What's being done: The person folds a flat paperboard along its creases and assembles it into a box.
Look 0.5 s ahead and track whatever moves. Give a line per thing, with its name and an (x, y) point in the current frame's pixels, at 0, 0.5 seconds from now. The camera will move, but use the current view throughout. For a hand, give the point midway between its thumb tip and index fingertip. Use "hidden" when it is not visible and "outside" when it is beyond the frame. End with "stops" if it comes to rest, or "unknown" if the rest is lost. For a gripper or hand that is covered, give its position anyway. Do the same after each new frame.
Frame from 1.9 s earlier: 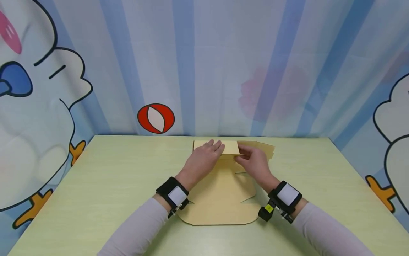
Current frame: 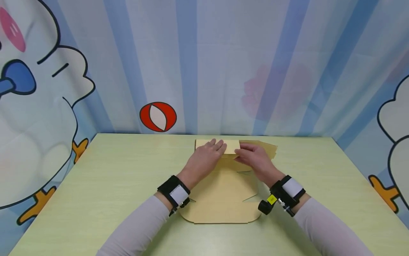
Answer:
right hand: (233, 146) (243, 148)

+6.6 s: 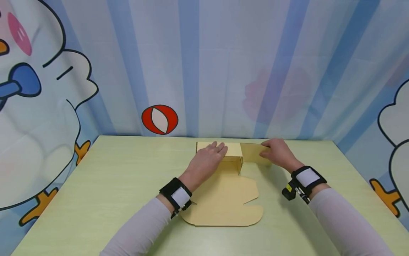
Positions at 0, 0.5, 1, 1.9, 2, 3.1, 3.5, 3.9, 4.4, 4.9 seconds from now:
right hand: (256, 148) (256, 155) (257, 159) (248, 164) (247, 165) (241, 168) (238, 165) (238, 168) (230, 165) (231, 160)

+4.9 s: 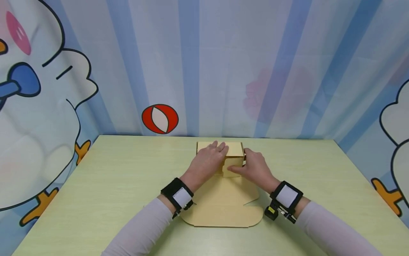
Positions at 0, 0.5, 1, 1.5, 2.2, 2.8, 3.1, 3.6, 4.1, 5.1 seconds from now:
right hand: (232, 159) (232, 158) (233, 156) (236, 155) (238, 154) (238, 153) (237, 153) (238, 153) (238, 154) (237, 161)

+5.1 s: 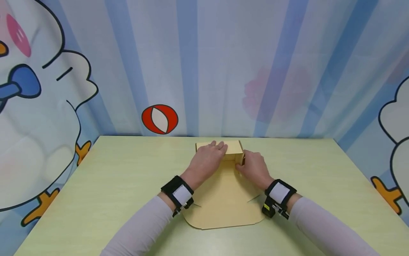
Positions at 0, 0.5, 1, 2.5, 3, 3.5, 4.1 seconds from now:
tan paperboard box: (224, 181) (221, 181) (214, 177) (209, 179) (216, 166) (213, 152) (213, 149)
left hand: (221, 148) (214, 143) (193, 142) (189, 153) (183, 156) (182, 161) (192, 163)
right hand: (237, 160) (239, 167) (241, 162) (239, 141) (242, 139) (250, 137) (239, 153)

